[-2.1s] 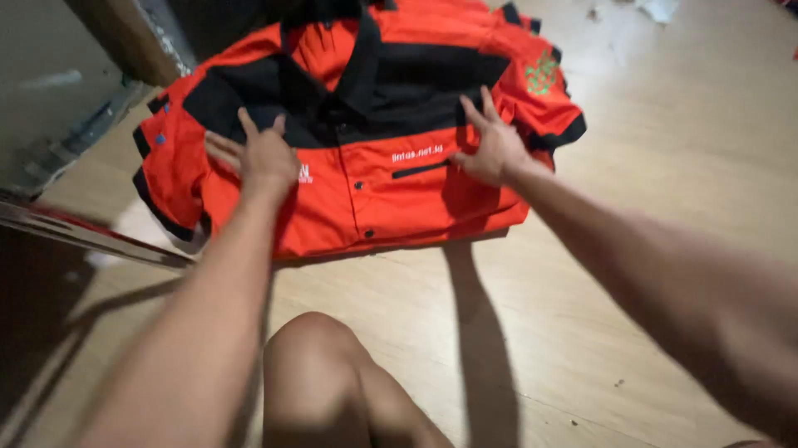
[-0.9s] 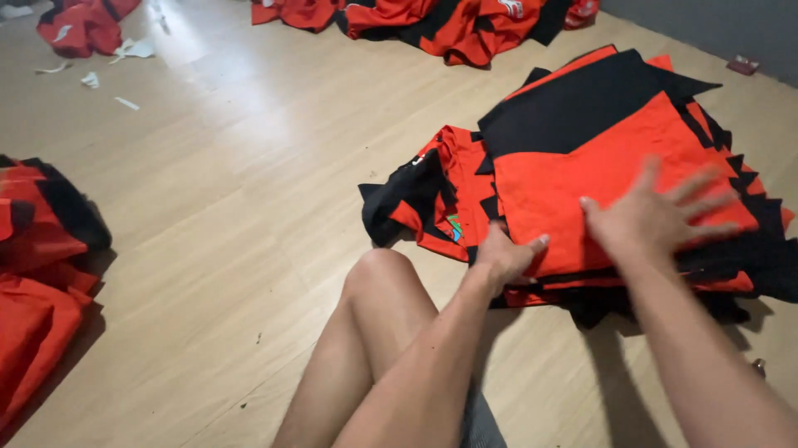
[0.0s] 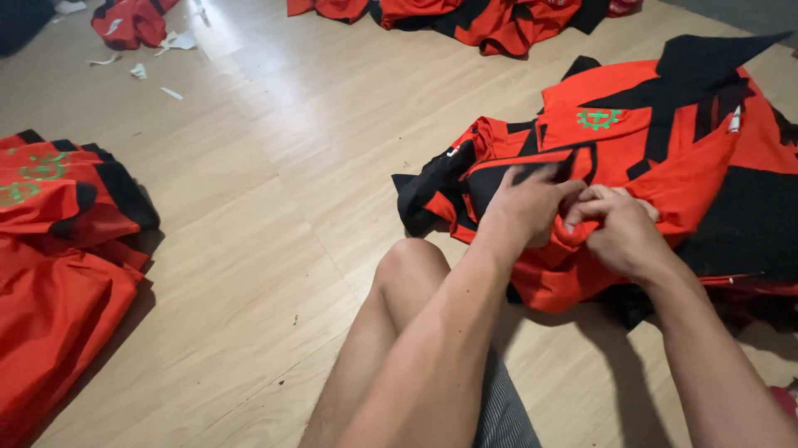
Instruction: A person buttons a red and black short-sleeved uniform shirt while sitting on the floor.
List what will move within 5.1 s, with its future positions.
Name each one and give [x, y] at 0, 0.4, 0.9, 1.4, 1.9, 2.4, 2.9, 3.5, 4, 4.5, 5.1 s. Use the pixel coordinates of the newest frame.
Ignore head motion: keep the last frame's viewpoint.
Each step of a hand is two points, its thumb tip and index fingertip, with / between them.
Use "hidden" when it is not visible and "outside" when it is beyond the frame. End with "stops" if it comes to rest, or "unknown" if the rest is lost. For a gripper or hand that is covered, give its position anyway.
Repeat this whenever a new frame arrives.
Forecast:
red and black short-sleeved uniform shirt: [630, 180] [625, 198] [505, 198] [271, 294] [269, 328] [271, 348] [278, 354] [291, 340] [274, 338] [251, 323] [263, 324]
left hand: [551, 224]/[581, 193] [565, 251]/[524, 242] [439, 322]/[458, 261] [307, 422]/[265, 345] [277, 428]/[279, 434] [249, 380]/[273, 372] [240, 307]/[243, 307] [233, 323]/[229, 289] [145, 297]/[146, 284] [146, 319]/[96, 281] [248, 373]/[245, 381]
right hand: [604, 235]/[568, 233] [602, 227]/[680, 167] [520, 199]/[604, 181] [311, 306]/[317, 296] [283, 285]/[296, 295] [288, 374]/[282, 352] [288, 360]/[235, 360] [299, 324]/[285, 312] [290, 301]/[277, 288] [277, 265]/[282, 215] [269, 339]/[296, 303]

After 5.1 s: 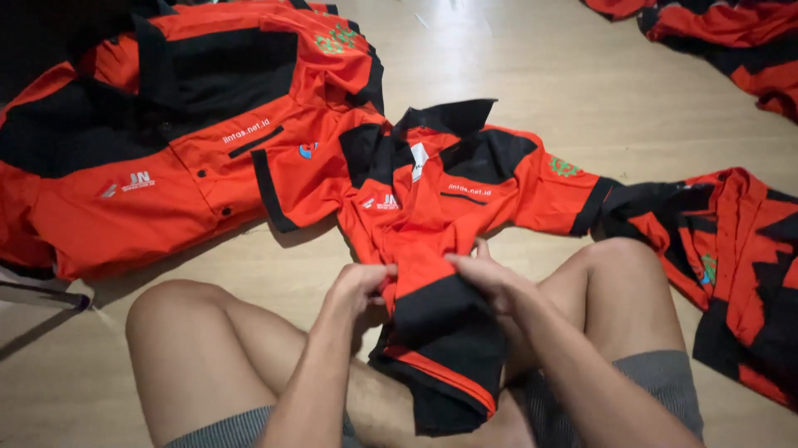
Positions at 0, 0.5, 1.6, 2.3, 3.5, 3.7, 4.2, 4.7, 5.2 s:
red and black short-sleeved uniform shirt: [434, 243] [438, 235] [433, 261] [434, 266] [440, 270] stops
left hand: [399, 274]/[387, 280] [276, 256]/[270, 244] [337, 332]/[344, 249] [425, 352]/[396, 335] [453, 298]/[439, 324] [410, 280]/[406, 279] [391, 255]/[387, 246] [378, 284]/[382, 258] [428, 303]/[436, 300]
right hand: [446, 256]/[469, 241] [518, 277]/[536, 249] [552, 299]/[536, 234] [448, 348]/[453, 334] [449, 303]/[448, 295] [454, 283]/[468, 276] [452, 263]/[465, 251] [455, 267]/[469, 251] [435, 293]/[443, 294]

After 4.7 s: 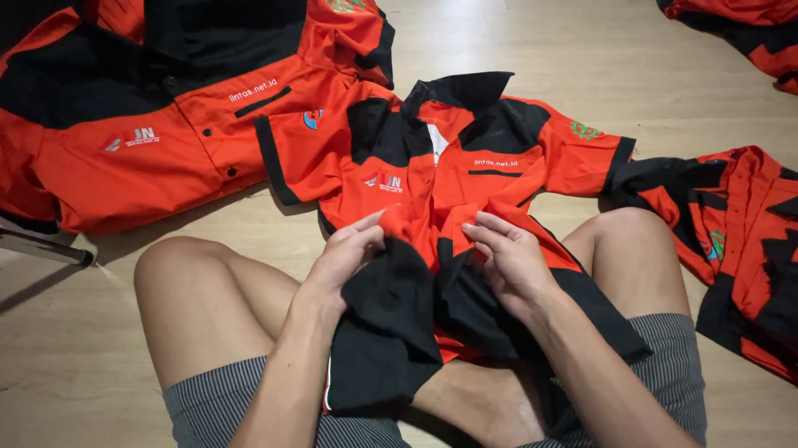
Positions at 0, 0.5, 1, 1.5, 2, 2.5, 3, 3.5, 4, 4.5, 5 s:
left hand: [384, 245]/[388, 220] [434, 265]/[441, 264] [439, 283]/[430, 269] [437, 279]/[433, 273] [426, 285]/[430, 283] [431, 279]/[430, 276] [436, 264]/[432, 258] [434, 268]/[429, 262] [436, 273]/[436, 265] stops
right hand: [463, 227]/[476, 215] [441, 257]/[448, 259] [434, 272]/[450, 276] [438, 282]/[446, 275] [437, 280]/[437, 276] [443, 279]/[445, 273] [442, 271]/[447, 261] [440, 269]/[442, 254] [446, 275]/[448, 265] stops

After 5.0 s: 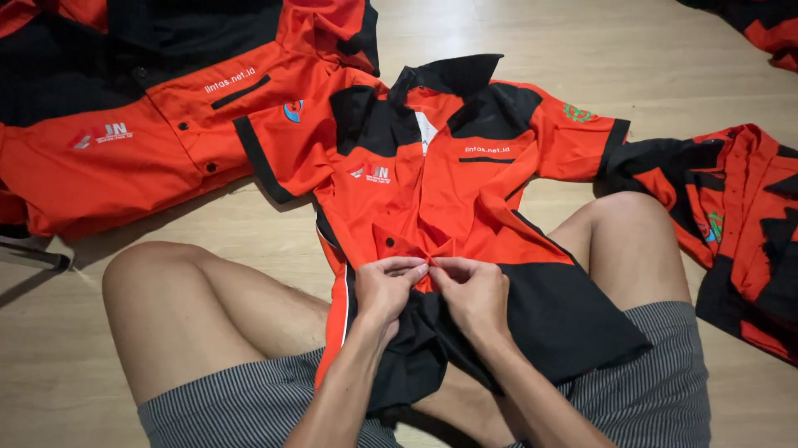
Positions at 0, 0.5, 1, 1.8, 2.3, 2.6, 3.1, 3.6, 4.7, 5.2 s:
right hand: [434, 270]/[435, 260] [429, 275]/[428, 264] [429, 274]/[428, 263] [425, 278]/[416, 266] [424, 267]/[444, 236] [427, 262]/[457, 243] [433, 272]/[436, 263] [433, 273]/[433, 259] stops

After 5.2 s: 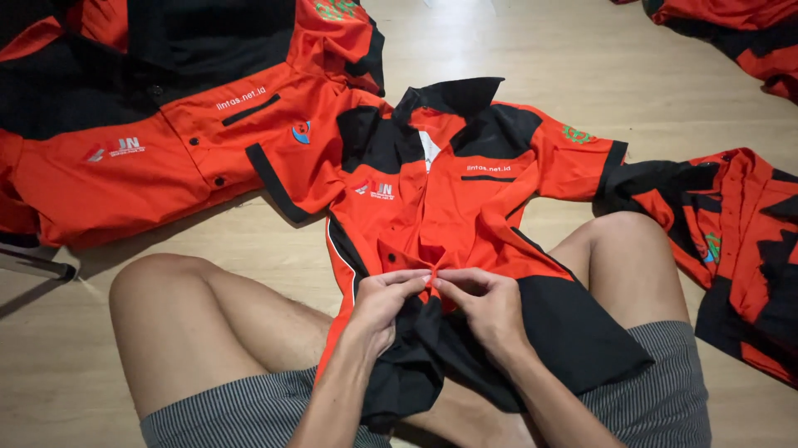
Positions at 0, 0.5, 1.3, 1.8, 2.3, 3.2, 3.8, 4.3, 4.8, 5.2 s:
left hand: [428, 279]/[426, 269] [431, 285]/[430, 277] [430, 280]/[428, 274] [423, 277]/[420, 272] [427, 279]/[422, 273] [427, 278]/[423, 274] [437, 319]/[449, 306] [434, 276]/[434, 280] [434, 286]/[435, 284] [432, 261]/[431, 253]
right hand: [432, 282]/[437, 269] [430, 288]/[431, 274] [428, 295]/[442, 277] [424, 287]/[432, 278] [431, 288]/[435, 284] [437, 293]/[435, 292] [435, 262]/[452, 281] [441, 264]/[445, 261] [459, 265]/[464, 259] [450, 255]/[458, 251]

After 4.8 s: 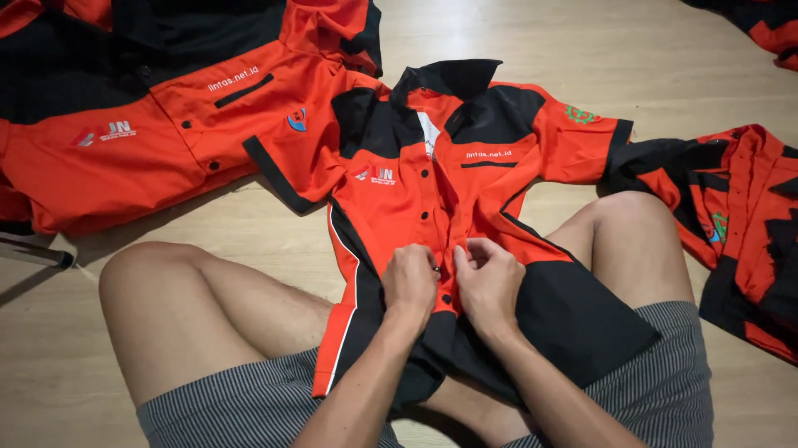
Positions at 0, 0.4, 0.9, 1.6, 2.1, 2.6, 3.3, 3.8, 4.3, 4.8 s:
left hand: [434, 272]/[435, 270] [431, 247]/[431, 239] [432, 240]/[432, 234] [431, 254]/[430, 248] [431, 251]/[430, 243] [438, 250]/[427, 246] [431, 242]/[425, 238] [436, 241]/[436, 238] [434, 252]/[430, 247] [423, 253]/[425, 247]
right hand: [459, 251]/[464, 244] [449, 241]/[457, 236] [441, 246]/[452, 236] [439, 256]/[436, 243] [436, 250]/[438, 244] [438, 260]/[442, 250] [433, 254]/[436, 246] [443, 254]/[443, 247] [432, 251]/[437, 243] [428, 255]/[434, 252]

